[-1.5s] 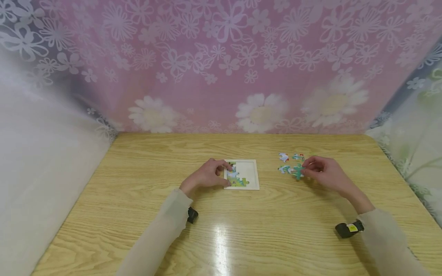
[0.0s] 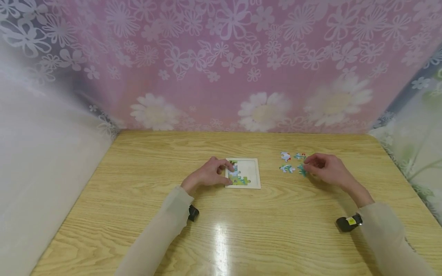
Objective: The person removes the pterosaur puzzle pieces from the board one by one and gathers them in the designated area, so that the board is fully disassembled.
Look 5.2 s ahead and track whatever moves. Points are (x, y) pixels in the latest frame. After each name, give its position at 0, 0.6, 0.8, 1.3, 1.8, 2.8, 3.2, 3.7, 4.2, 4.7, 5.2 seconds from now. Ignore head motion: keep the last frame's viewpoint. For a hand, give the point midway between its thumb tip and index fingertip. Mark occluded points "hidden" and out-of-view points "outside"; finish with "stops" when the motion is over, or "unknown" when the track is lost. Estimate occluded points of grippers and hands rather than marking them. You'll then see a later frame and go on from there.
light green edge puzzle piece: (244, 181) (244, 181) (244, 181) (244, 181) (244, 181) (244, 181) (243, 180) (243, 180) (252, 177) (271, 173) (290, 171)
right hand: (308, 165) (289, 170) (284, 171) (270, 175) (258, 177) (250, 180) (251, 180) (252, 180) (261, 175) (279, 171) (298, 168)

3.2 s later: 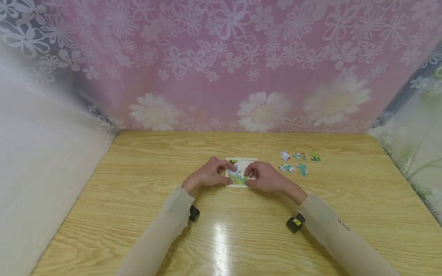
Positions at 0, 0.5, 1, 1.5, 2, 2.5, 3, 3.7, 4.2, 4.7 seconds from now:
light green edge puzzle piece: (242, 180) (243, 180) (252, 176) (270, 173) (289, 170) (304, 169) (314, 170) stops
right hand: (251, 180) (251, 179) (261, 174) (278, 171) (298, 168) (313, 167) (322, 168) (327, 168) (326, 167) (319, 165)

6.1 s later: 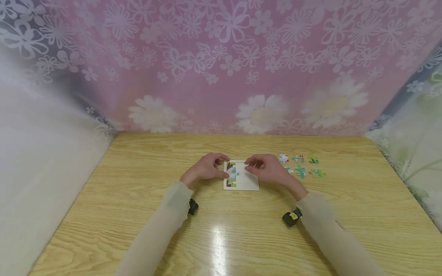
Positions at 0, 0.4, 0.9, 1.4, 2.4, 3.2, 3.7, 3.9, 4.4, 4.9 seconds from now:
brown, green and sky-blue corner puzzle piece: (231, 166) (231, 166) (231, 166) (231, 166) (231, 165) (231, 165) (234, 164) (240, 166) (262, 170) (281, 177)
right hand: (250, 167) (242, 168) (240, 169) (240, 166) (239, 163) (238, 162) (242, 161) (248, 160) (270, 165) (289, 175)

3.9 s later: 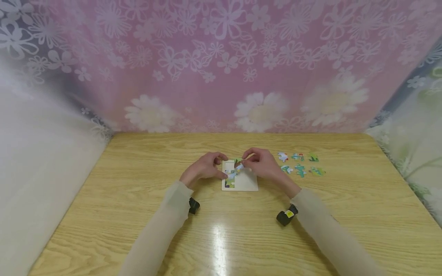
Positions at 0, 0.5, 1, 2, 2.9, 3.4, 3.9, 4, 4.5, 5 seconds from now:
brown, green and sky-blue corner puzzle piece: (238, 166) (262, 169) (280, 177) (288, 184) hidden hidden (289, 184) stops
right hand: (247, 160) (269, 165) (289, 174) (296, 180) (274, 174) (253, 174) (242, 172) (240, 173) stops

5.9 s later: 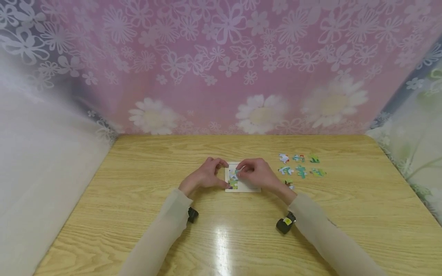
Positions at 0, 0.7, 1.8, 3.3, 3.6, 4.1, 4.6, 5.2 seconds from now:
pale blue edge puzzle piece: (234, 175) (254, 171) (301, 181) (305, 185) stops
right hand: (242, 172) (261, 169) (309, 178) (312, 181) (304, 177) (283, 175) (261, 176) (245, 179)

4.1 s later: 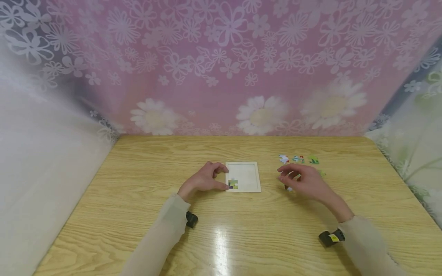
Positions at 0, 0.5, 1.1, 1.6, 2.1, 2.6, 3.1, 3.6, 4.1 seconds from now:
green and dark purple corner puzzle piece: (233, 184) (233, 184) (233, 184) (233, 184) (233, 183) (236, 182) (247, 179) (261, 176) hidden
right hand: (283, 176) (261, 177) (245, 179) (242, 182) (242, 181) (245, 179) (255, 176) (270, 173) unknown

